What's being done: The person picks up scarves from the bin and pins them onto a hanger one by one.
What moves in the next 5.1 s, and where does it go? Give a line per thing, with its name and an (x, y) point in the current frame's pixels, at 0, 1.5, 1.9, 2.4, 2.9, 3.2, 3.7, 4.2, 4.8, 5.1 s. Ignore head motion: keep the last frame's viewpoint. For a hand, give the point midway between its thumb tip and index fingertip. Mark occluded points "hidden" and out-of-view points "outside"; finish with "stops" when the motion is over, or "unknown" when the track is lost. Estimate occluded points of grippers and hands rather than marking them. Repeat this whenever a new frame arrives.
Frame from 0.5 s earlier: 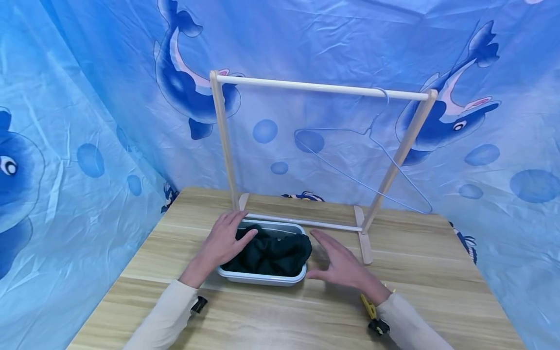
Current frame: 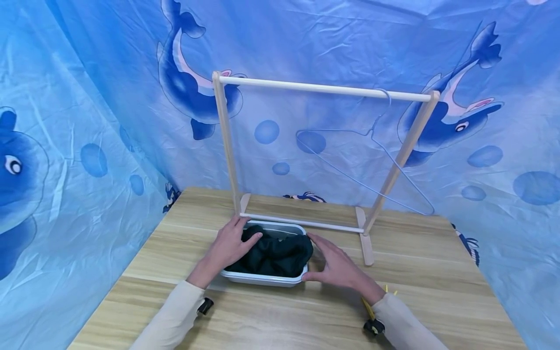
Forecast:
dark green scarf: (272, 254) (273, 254) (273, 253) (272, 253) (272, 252) (271, 250) (270, 245) (267, 237) (265, 222) (263, 218)
left hand: (250, 227) (250, 241) (248, 240) (247, 236) (246, 231) (245, 227) (248, 220) (246, 210) (237, 194) (235, 190)

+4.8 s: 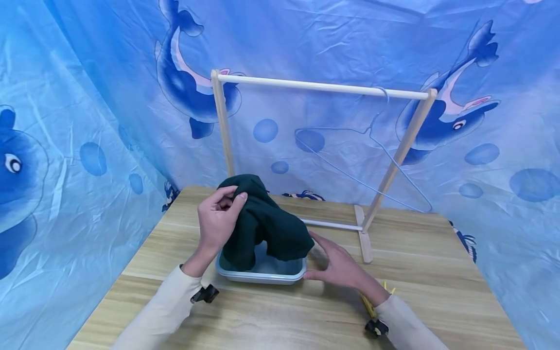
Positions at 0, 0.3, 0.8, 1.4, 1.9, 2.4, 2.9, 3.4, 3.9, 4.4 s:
dark green scarf: (264, 221) (263, 216) (265, 215) (265, 216) (266, 216) (267, 221) (271, 222) (275, 227) (275, 230) (281, 234)
light blue wire hanger: (364, 157) (364, 157) (364, 157) (364, 157) (364, 157) (365, 157) (368, 153) (374, 143) (368, 149) (347, 172)
left hand: (236, 193) (235, 189) (237, 187) (238, 190) (240, 191) (241, 193) (243, 192) (247, 196) (250, 197) (253, 199)
right hand: (302, 254) (311, 246) (337, 216) (372, 159) (382, 152) (388, 158) (396, 154) (406, 144) (404, 151) (383, 173)

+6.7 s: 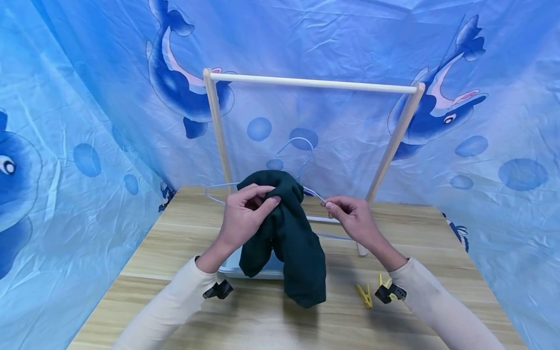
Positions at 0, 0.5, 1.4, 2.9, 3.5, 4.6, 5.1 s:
dark green scarf: (283, 231) (282, 236) (278, 241) (280, 247) (280, 242) stops
left hand: (272, 197) (268, 193) (263, 192) (276, 215) (270, 203) (260, 198) (274, 200)

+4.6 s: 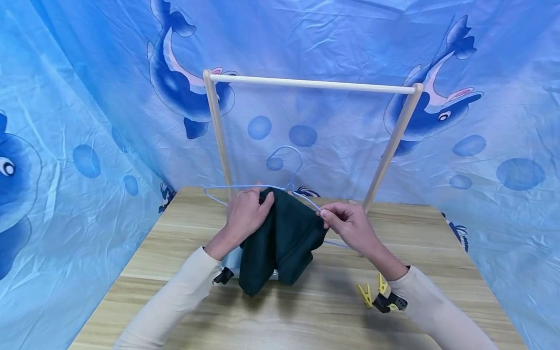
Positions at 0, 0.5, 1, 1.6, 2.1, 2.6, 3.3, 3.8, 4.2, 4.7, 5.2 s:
light blue wire hanger: (286, 210) (286, 208) (285, 207) (286, 204) (282, 204) (280, 207) (282, 204) (283, 201) (282, 199) (282, 203) (281, 205)
left hand: (261, 199) (274, 200) (284, 212) (290, 209) (274, 183) (267, 180) (276, 188) (287, 202) (294, 209) (298, 219) (279, 189)
right hand: (316, 215) (316, 211) (316, 209) (315, 206) (312, 211) (310, 214) (310, 209) (311, 204) (311, 203) (311, 206) (310, 211)

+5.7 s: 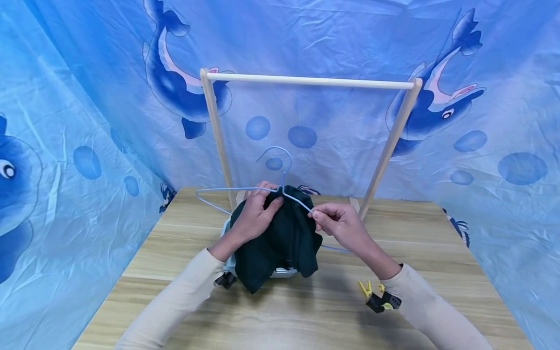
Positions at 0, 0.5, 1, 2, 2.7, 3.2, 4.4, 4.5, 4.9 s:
dark green scarf: (278, 238) (277, 241) (277, 247) (279, 247) (280, 239) (284, 243) (288, 228) (288, 228) (289, 233)
light blue wire hanger: (278, 212) (279, 206) (281, 198) (277, 197) (276, 198) (281, 189) (288, 188) (288, 189) (287, 195)
left hand: (278, 196) (290, 202) (303, 221) (298, 219) (294, 198) (304, 215) (249, 210) (252, 213) (256, 222)
right hand: (307, 216) (311, 209) (313, 203) (307, 201) (306, 203) (311, 195) (317, 194) stops

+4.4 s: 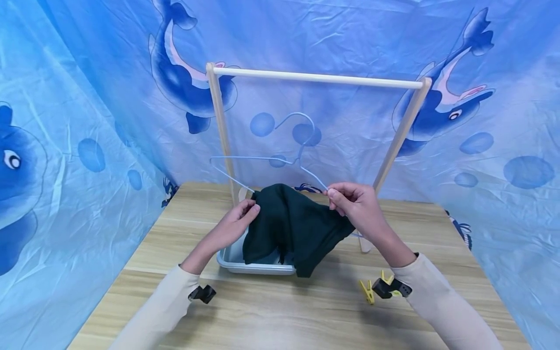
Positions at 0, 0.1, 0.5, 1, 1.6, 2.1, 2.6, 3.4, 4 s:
dark green scarf: (291, 227) (292, 226) (293, 231) (295, 228) (290, 233) (287, 233) (284, 236) (276, 231) (279, 234)
left hand: (253, 207) (255, 210) (260, 219) (257, 203) (250, 210) (242, 206) (239, 212) (217, 189) (216, 192)

